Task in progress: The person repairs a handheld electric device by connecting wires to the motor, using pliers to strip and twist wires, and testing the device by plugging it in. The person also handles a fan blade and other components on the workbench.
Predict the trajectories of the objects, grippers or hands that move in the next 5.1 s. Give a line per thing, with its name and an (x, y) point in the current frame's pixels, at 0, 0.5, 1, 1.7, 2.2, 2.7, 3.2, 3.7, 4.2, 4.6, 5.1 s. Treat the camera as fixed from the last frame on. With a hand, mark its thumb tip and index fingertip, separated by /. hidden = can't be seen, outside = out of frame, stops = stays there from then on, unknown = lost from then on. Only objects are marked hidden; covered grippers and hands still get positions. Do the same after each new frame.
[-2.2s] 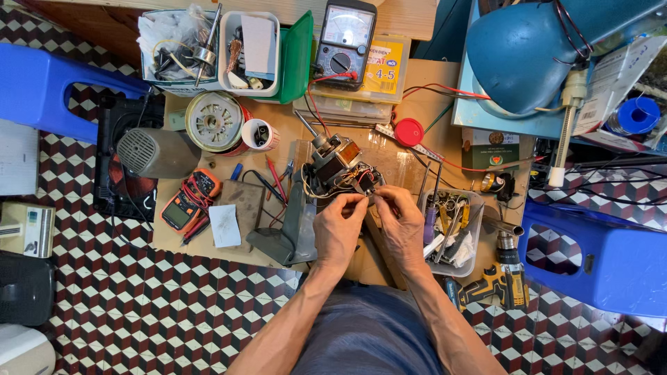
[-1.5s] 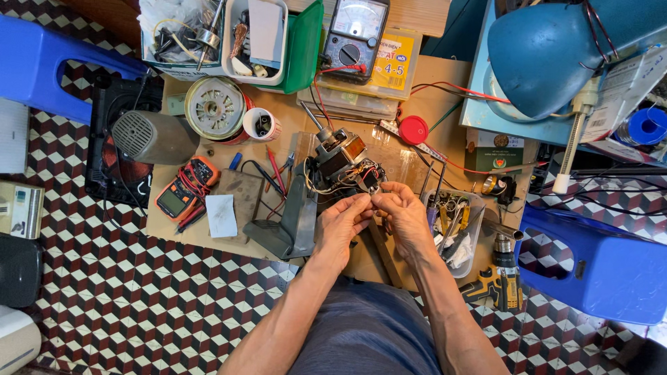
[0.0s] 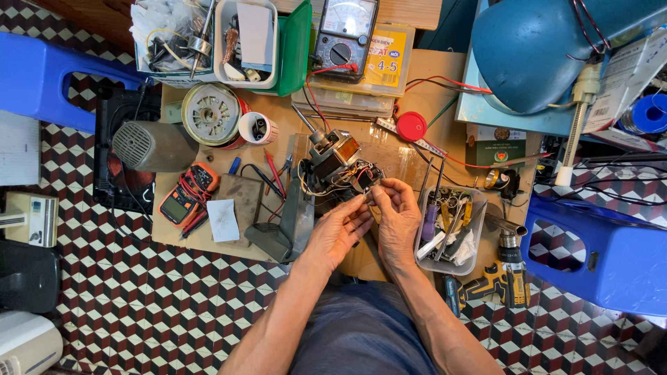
left hand: (355, 200)/(359, 200) (355, 199)/(359, 198) (356, 199)/(358, 198) (357, 195)/(360, 198) (360, 200)/(365, 201) (360, 196)/(356, 196) (359, 201)/(355, 198) (361, 201)/(356, 199) (363, 209)/(359, 206) (365, 212)/(362, 207) (370, 200)/(372, 199)
right hand: (377, 189)/(382, 181) (377, 190)/(383, 181) (377, 191)/(382, 181) (376, 192)/(381, 182) (373, 198)/(373, 190) (367, 201)/(371, 191) (370, 199)/(376, 196) (371, 194)/(366, 200) (376, 191)/(372, 201) (370, 196)/(364, 206) (373, 203)/(376, 207)

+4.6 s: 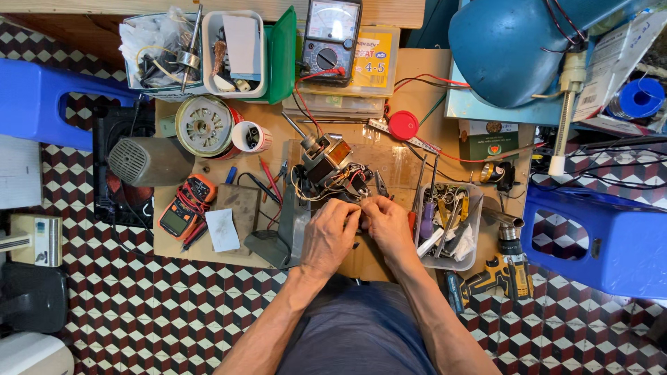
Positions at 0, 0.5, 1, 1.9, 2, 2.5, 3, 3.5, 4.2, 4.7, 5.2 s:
fan motor with wires on a grey stand: (327, 160) (326, 163) (326, 162) (321, 162) (321, 162) (323, 162) (318, 159) (320, 161) (318, 161) (317, 167) (306, 166)
left hand: (358, 215)/(355, 210) (364, 203)/(366, 201) (368, 197)/(368, 197) (358, 223)/(365, 217) (346, 225)/(343, 213) (357, 201)/(363, 172) (358, 195)/(359, 187) (361, 193)/(363, 182) (363, 197)/(361, 186) (365, 198)/(364, 191) (337, 233)/(334, 238)
right hand: (364, 199)/(358, 209) (366, 206)/(369, 210) (370, 211)/(372, 212) (364, 221)/(377, 204) (364, 215)/(376, 195) (369, 201)/(371, 197) (369, 200)/(370, 197) (371, 197)/(372, 196) (426, 168)/(419, 176) (397, 229)/(401, 225) (397, 245)/(399, 241)

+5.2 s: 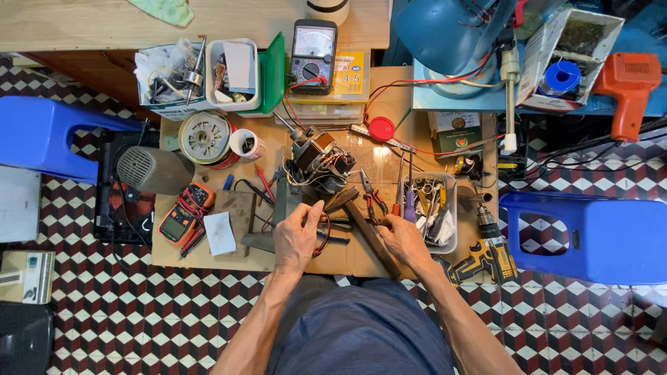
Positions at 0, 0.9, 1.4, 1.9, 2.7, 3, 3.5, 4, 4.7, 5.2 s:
fan motor with wires on a grey stand: (316, 154) (316, 154) (316, 154) (316, 154) (316, 154) (316, 154) (277, 163) (279, 166) (277, 161) (282, 154)
orange-handled cutting pliers: (266, 185) (266, 185) hidden hidden (320, 251) (356, 213) (334, 181) (341, 181) (348, 184) (349, 205)
left hand: (321, 203)/(320, 212) (232, 204)/(244, 212) (270, 173)/(261, 173) (267, 180)/(254, 176) (292, 232)/(294, 223) (308, 191)/(305, 179) (302, 176)/(319, 149) (310, 179)/(318, 161) (311, 173)/(324, 134) (320, 173)/(322, 167)
right hand: (381, 227)/(383, 225) (335, 248)/(340, 252) (363, 307)/(368, 313) (362, 297)/(366, 301) (297, 253)/(292, 254) (340, 209)/(334, 210) (319, 183)/(322, 174) (324, 183)/(327, 177) (336, 183)/(336, 187) (342, 211)/(346, 207)

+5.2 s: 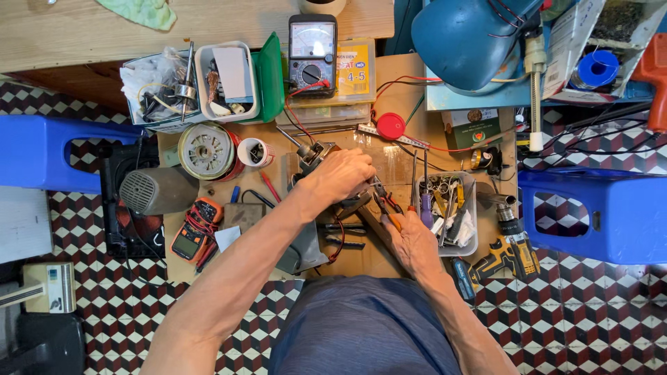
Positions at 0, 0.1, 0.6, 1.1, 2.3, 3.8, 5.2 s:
orange-handled cutting pliers: (390, 214) (389, 211) (385, 208) (382, 207) (382, 207) (387, 198) (387, 198)
left hand: (363, 185)/(365, 180) (361, 187)/(362, 180) (366, 185)/(366, 180) (367, 178)/(367, 174) (372, 179)/(371, 176) (276, 219)/(284, 221) (288, 208)/(288, 193)
right hand: (387, 224)/(389, 218) (388, 222)/(389, 217) (393, 222)/(392, 203) (388, 222)/(389, 201) (378, 213)/(382, 217) (347, 211)/(355, 203) (330, 209)/(338, 210)

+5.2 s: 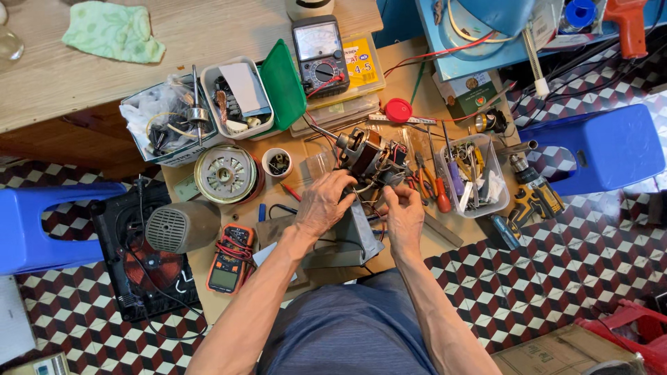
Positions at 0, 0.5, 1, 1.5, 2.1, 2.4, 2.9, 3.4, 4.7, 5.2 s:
fan motor with wires on a grey stand: (364, 154) (364, 154) (362, 155) (360, 150) (359, 145) (359, 140) stops
left hand: (354, 198)/(352, 183) (362, 204)/(363, 187) (364, 190)/(360, 183) (363, 184)/(358, 173) (363, 179)/(359, 165) (363, 178)/(360, 161) (364, 176)/(360, 157) (360, 161)/(357, 160) (355, 148)/(355, 151) (358, 160)/(354, 155)
right hand: (389, 190)/(392, 191) (378, 189)/(376, 183) (381, 177)/(376, 179) (377, 175)/(378, 168) (388, 152)/(388, 147) (390, 151)/(389, 146) (376, 165)/(383, 138) (390, 160)/(390, 148) (389, 142)/(382, 145) (386, 166)/(374, 180)

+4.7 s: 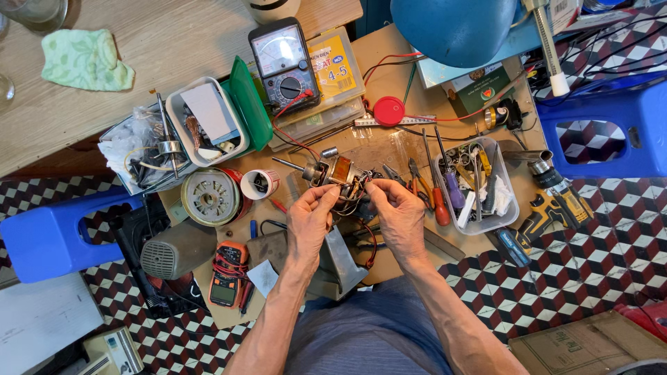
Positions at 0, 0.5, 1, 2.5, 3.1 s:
fan motor with wires on a grey stand: (336, 174) (338, 176) (339, 184) (342, 187) (337, 184)
left hand: (333, 191)/(336, 190) (336, 207)/(334, 198) (341, 226)/(336, 211) (351, 235)/(348, 218) (347, 222)/(341, 209)
right hand: (370, 187)/(366, 186) (370, 210)/(360, 220) (370, 203)/(366, 200) (370, 201)/(371, 196) (365, 200)/(368, 195)

